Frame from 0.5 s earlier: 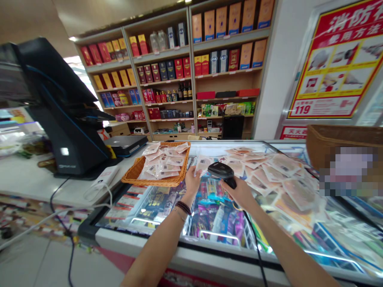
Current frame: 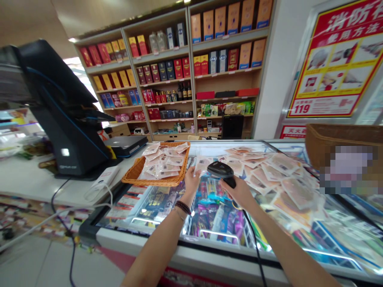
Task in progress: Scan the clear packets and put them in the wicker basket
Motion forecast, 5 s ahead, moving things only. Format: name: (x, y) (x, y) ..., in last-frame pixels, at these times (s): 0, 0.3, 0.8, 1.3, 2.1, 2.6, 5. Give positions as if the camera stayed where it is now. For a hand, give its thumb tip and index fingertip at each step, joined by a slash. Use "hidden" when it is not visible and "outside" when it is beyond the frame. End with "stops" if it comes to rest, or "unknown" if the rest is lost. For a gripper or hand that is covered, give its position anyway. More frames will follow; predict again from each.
black barcode scanner: (223, 171) (235, 168) (320, 177) (321, 183) (215, 163) (224, 163) (284, 168)
clear snack packet: (202, 165) (204, 164) (241, 150) (252, 160) hidden hidden hidden
left hand: (200, 170)/(199, 170) (203, 166)/(199, 165) (238, 148)/(234, 150) (251, 165)/(252, 162) (170, 160)/(168, 159) (171, 162)/(171, 161) unknown
right hand: (219, 179)/(224, 185) (231, 175)/(236, 183) (308, 183)/(317, 196) (310, 190)/(317, 202) (210, 169)/(216, 175) (217, 168)/(222, 173) (275, 174)/(282, 185)

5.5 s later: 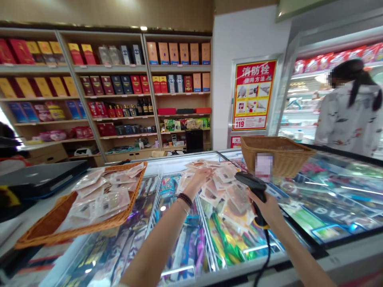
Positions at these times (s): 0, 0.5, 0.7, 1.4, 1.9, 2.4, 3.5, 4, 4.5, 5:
black barcode scanner: (253, 186) (210, 181) (187, 180) (173, 188) (184, 184) (184, 185) (187, 186) (241, 181) (253, 186) (201, 178)
clear snack packet: (111, 203) (111, 203) (111, 202) (112, 199) (143, 182) (158, 187) (157, 184) (188, 165) (215, 168) hidden
left hand: (215, 170)/(212, 172) (167, 184)/(169, 180) (131, 189)/(136, 182) (106, 204)/(108, 193) (135, 185)/(131, 182) (157, 191)/(154, 190) (156, 189)/(152, 188) (186, 168)/(182, 166) (195, 180)/(199, 174) (147, 187)/(153, 180)
right hand: (244, 189)/(250, 198) (203, 187)/(210, 196) (181, 188)/(189, 194) (168, 197)/(175, 201) (175, 190)/(184, 195) (177, 192)/(185, 199) (182, 195)/(190, 202) (235, 188)/(242, 197) (245, 191)/(252, 200) (195, 184)/(203, 191)

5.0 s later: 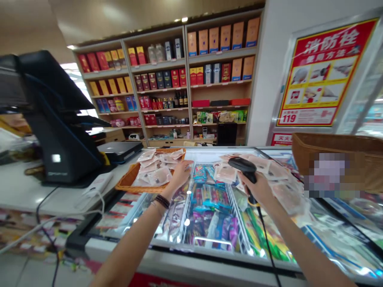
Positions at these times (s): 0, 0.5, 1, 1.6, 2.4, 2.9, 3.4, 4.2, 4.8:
black barcode scanner: (244, 168) (219, 172) (224, 174) (221, 176) (218, 177) (266, 173) (329, 193) (229, 173) (221, 172)
clear snack packet: (159, 176) (163, 175) (168, 163) (195, 171) (195, 171) (207, 165) (265, 167) hidden hidden
left hand: (188, 168)/(193, 164) (158, 181)/(155, 171) (165, 169)/(164, 167) (197, 173)/(195, 171) (196, 174)/(195, 171) (207, 167)/(203, 166) (259, 168)/(256, 162) (181, 168)/(183, 164) (156, 175)/(147, 163)
right hand: (237, 173)/(244, 181) (212, 178)/(217, 183) (216, 178)/(224, 185) (215, 180)/(222, 188) (213, 184)/(221, 192) (260, 178)/(267, 189) (314, 194)/(324, 208) (222, 177)/(228, 185) (214, 177)/(220, 183)

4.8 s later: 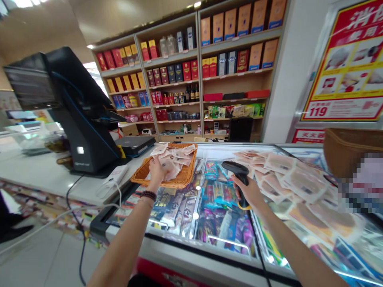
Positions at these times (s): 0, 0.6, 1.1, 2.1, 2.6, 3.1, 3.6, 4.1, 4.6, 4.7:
black barcode scanner: (238, 171) (242, 172) (241, 173) (235, 176) (294, 175) outside (294, 172) (229, 169) stops
clear snack packet: (168, 167) hidden hidden (214, 170) (228, 162) hidden hidden hidden hidden hidden
clear snack packet: hidden hidden (159, 173) (159, 173) (159, 173) (159, 173) (159, 173) (160, 172) (166, 171) (170, 171)
right hand: (229, 176)/(236, 182) (233, 176)/(239, 185) (234, 178)/(241, 187) (230, 183)/(237, 191) (286, 181)/(292, 192) (362, 205)/(373, 227) (284, 179)/(291, 191) (224, 175)/(230, 181) (223, 179)/(228, 183) (223, 178)/(228, 183)

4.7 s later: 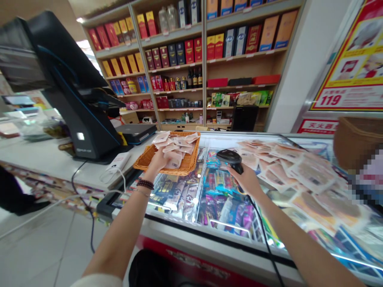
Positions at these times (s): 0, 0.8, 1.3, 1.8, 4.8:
black barcode scanner: (232, 159) (251, 157) (236, 164) (235, 164) (241, 159)
clear snack packet: (172, 159) (217, 158) (208, 155) (208, 155) hidden
left hand: (173, 157)/(166, 146) (213, 155)/(209, 157) (210, 158)/(207, 150) (212, 158)/(206, 150) (159, 163)/(157, 159)
right hand: (227, 166)/(232, 171) (243, 161)/(246, 169) (231, 171)/(239, 180) (231, 172)/(238, 180) (235, 165)/(240, 172)

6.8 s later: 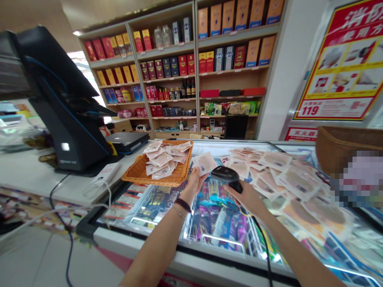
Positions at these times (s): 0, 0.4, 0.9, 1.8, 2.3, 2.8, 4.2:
black barcode scanner: (228, 176) (252, 170) (357, 188) (304, 172) (231, 166) (229, 168) (230, 171)
right hand: (224, 184)/(231, 193) (247, 177)/(254, 188) (336, 185)/(339, 197) (290, 173)/(294, 184) (225, 173)/(229, 179) (223, 174)/(228, 181) (225, 179)/(231, 188)

